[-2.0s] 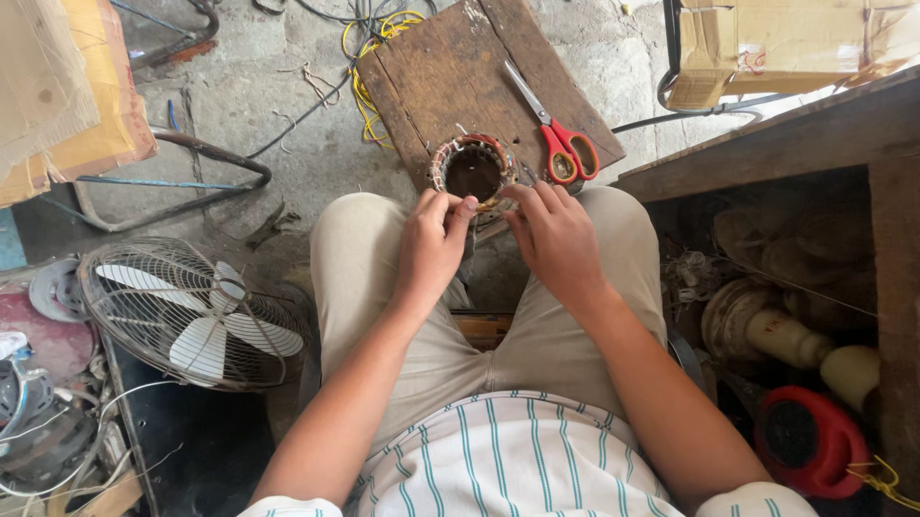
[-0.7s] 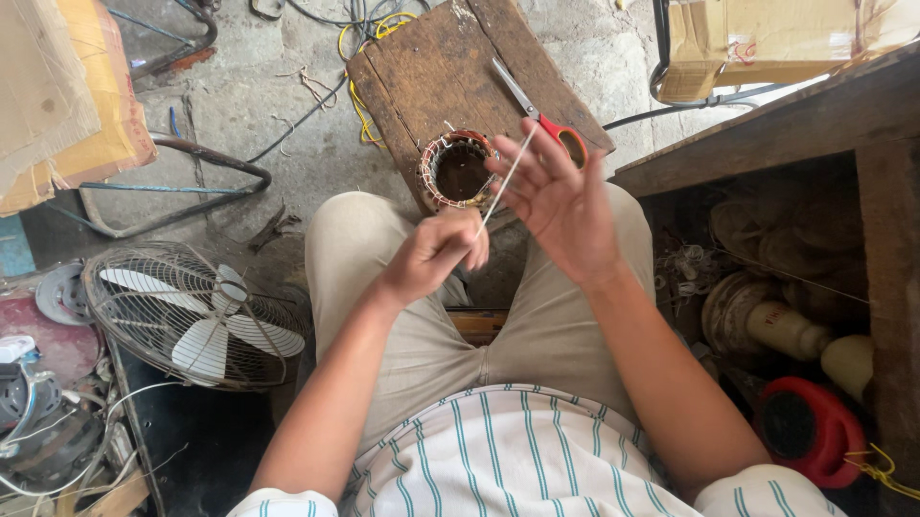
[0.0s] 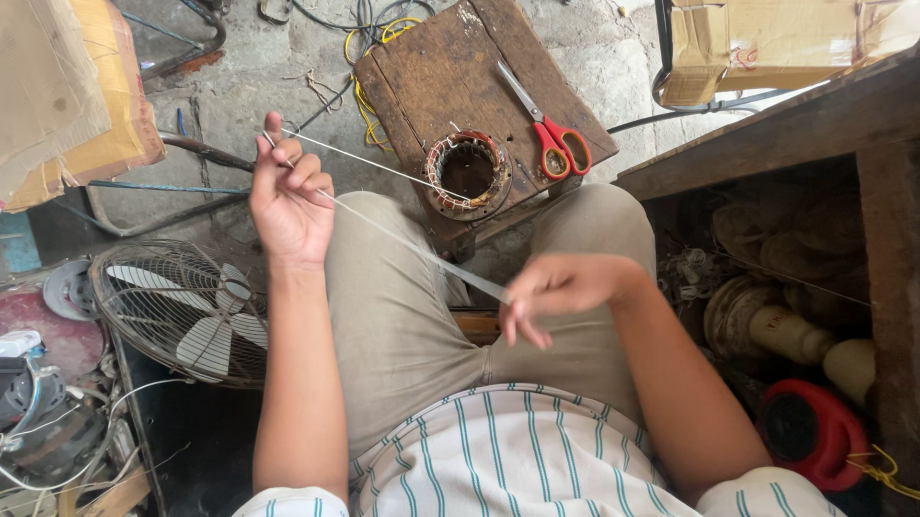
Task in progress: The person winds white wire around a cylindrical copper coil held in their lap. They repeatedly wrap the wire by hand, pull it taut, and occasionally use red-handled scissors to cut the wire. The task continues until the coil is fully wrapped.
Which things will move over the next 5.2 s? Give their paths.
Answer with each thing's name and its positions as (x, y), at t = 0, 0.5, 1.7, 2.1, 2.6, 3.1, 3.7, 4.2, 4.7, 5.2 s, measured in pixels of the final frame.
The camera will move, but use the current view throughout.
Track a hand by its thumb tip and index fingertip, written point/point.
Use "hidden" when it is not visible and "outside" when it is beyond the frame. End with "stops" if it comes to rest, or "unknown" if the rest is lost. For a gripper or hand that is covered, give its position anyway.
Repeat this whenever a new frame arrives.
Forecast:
white binding string: (352, 213) (445, 188) (480, 208) (481, 206) (487, 209) (489, 208) (490, 203) (490, 207) (497, 210) (498, 217)
left hand: (254, 141)/(269, 115) (420, 176)/(416, 168) (482, 221)/(478, 185) (481, 223)/(479, 191) (483, 222)/(483, 193) (476, 208)/(474, 189) (478, 175)/(479, 166) (475, 212)/(480, 187) (469, 229)/(457, 195) (493, 239)/(490, 217)
right hand: (508, 312)/(511, 343) (490, 217)/(497, 212) (501, 217)/(511, 209) (499, 213)/(508, 202) (500, 217)/(510, 209) (501, 217)/(506, 207) (504, 214)/(512, 202) (498, 220)/(510, 193) (493, 230)/(515, 216) (503, 255)/(504, 252)

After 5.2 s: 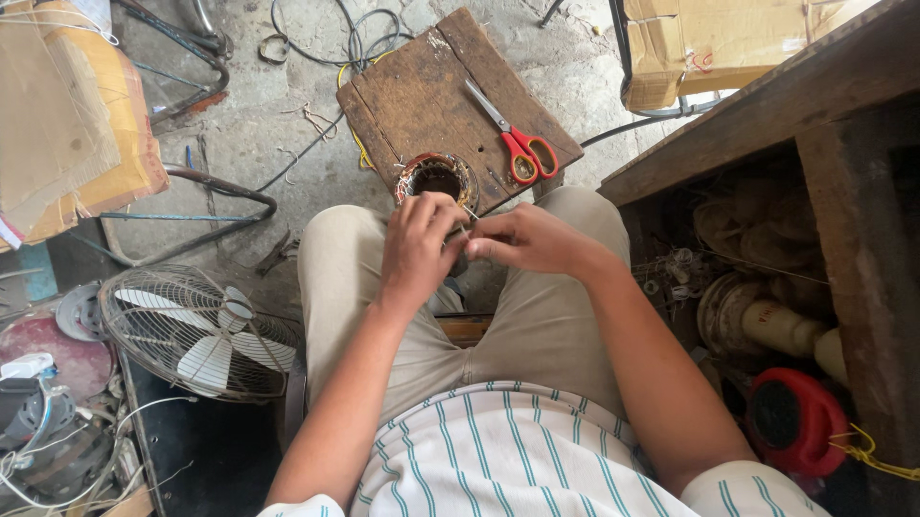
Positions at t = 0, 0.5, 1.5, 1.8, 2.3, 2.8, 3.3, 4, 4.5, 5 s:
white binding string: (470, 217) (482, 227) (529, 217) (485, 290) (508, 276) (475, 294) (456, 212) (457, 215) (462, 227) (463, 239)
left hand: (468, 238)/(462, 217) (445, 230)/(419, 228) (439, 200)/(430, 181) (457, 217)/(458, 198) (452, 213)/(448, 201) (452, 212)/(449, 205) (458, 215)/(450, 201) (457, 221)/(452, 199) (451, 217)/(453, 192) (456, 206)/(458, 193)
right hand: (476, 251)/(480, 249) (490, 263)/(509, 266) (656, 189)/(625, 230) (504, 465)/(465, 465) (530, 358)/(537, 354) (514, 290)/(522, 284) (464, 211)/(467, 204) (465, 224)/(470, 215) (465, 218)/(469, 210) (464, 229)/(470, 217)

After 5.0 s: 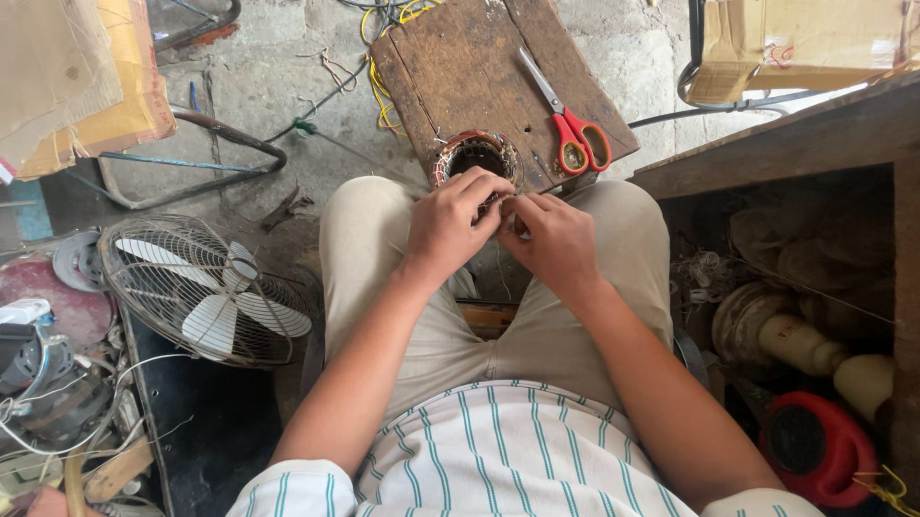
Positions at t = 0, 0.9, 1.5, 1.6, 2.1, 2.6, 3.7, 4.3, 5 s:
white binding string: (502, 237) (502, 225) (508, 223) (499, 209) (508, 217) (517, 207) (508, 213) (379, 144) (496, 209)
left hand: (499, 200)/(505, 187) (492, 184)/(490, 175) (494, 182)/(509, 168) (487, 179)/(501, 166) (499, 206)/(511, 173) (501, 175)/(499, 162) (336, 138)/(362, 155) (283, 121)/(232, 105) (493, 219)/(489, 190)
right hand: (502, 225)/(511, 213) (505, 210)/(512, 205) (512, 199)/(529, 193) (495, 213)/(517, 201) (519, 199)/(521, 201) (574, 193)/(541, 177) (680, 273)/(652, 309) (592, 146)/(593, 130) (509, 213)/(519, 210)

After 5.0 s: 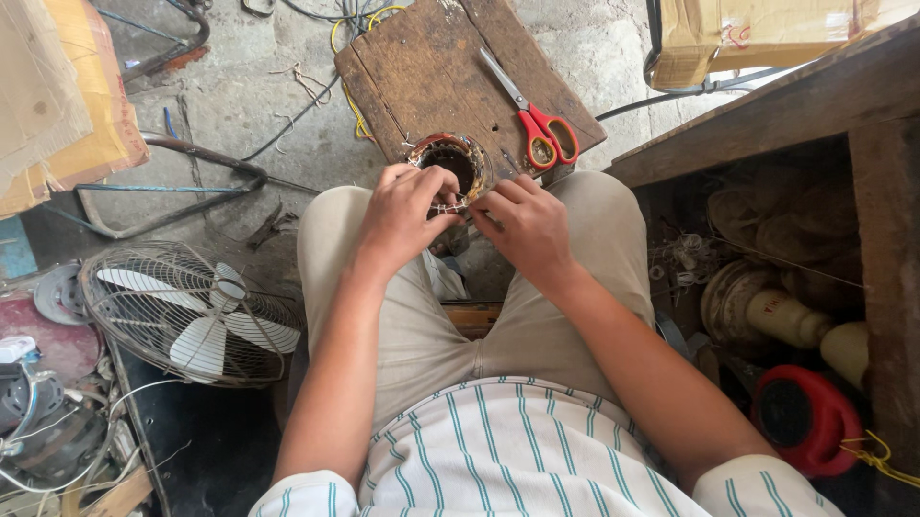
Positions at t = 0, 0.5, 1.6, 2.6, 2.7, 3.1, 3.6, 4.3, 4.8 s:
white binding string: (460, 208) (466, 205) (472, 194) (425, 159) (407, 173) (480, 280) (520, 295) (510, 283) (504, 282)
left hand: (459, 219)/(450, 190) (470, 212)/(464, 176) (471, 189)/(466, 185) (236, 158)/(260, 164) (217, 180)/(252, 187) (538, 432)/(539, 421) (450, 194)/(446, 183) (464, 176)/(455, 174) (471, 188)/(453, 177)
right hand: (473, 211)/(481, 207) (479, 213)/(489, 205) (481, 207)/(493, 206) (643, 165)/(625, 200) (598, 190)/(586, 214) (506, 220)/(491, 209) (471, 203)/(474, 196) (476, 205)/(487, 196) (484, 188)/(494, 185)

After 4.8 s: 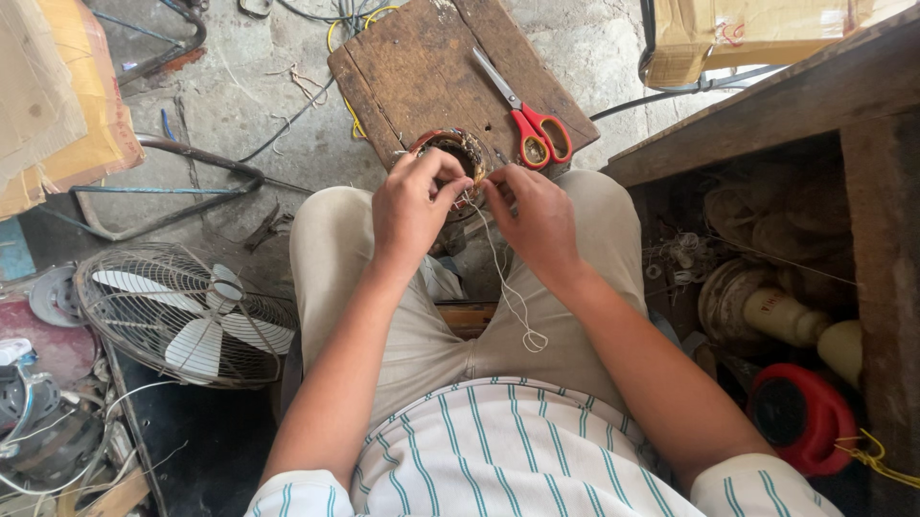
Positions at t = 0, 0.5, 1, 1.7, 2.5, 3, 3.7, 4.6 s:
white binding string: (503, 280) (500, 273) (481, 217) (457, 132) (370, 136) (286, 144) (450, 193) (447, 225)
left hand: (470, 185)/(452, 174) (464, 165)/(454, 157) (459, 183)/(448, 209) (337, 103)/(364, 127) (182, 105)/(207, 98) (138, 119)/(127, 81) (443, 203)/(438, 170) (373, 186)/(419, 238)
right hand: (483, 185)/(493, 182) (468, 200)/(476, 194) (571, 183)/(488, 209) (591, 178)/(554, 199) (546, 201)/(535, 224) (558, 130)/(553, 101) (469, 206)/(475, 199) (475, 232)/(484, 230)

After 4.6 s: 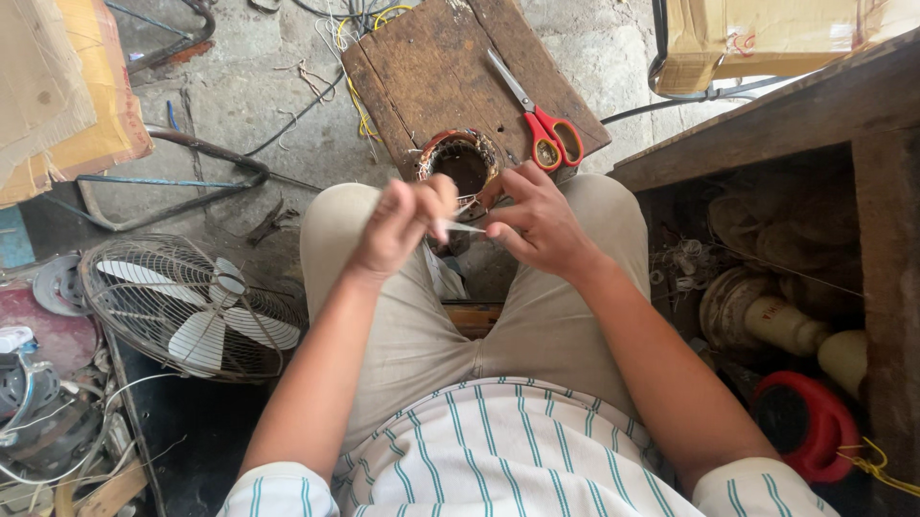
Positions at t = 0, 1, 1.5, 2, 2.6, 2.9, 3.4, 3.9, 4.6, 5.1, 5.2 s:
white binding string: (460, 224) (431, 252) (477, 206) (476, 221) (472, 203) (479, 227) (483, 218) (477, 211) (477, 210) (474, 193) (475, 193)
left hand: (391, 182)/(432, 235) (352, 334)/(368, 330) (461, 207)/(453, 201) (476, 197)/(478, 185) (470, 178)/(463, 168) (478, 194)/(476, 177) (479, 205)/(473, 195) (474, 181)/(460, 175) stops
right hand: (487, 232)/(495, 231) (490, 246)/(493, 237) (482, 206)/(488, 199) (490, 209)/(495, 204) (478, 203)/(488, 200) (509, 170)/(515, 174) (490, 185)/(502, 182) (485, 191)/(496, 184) (482, 205)/(481, 193) stops

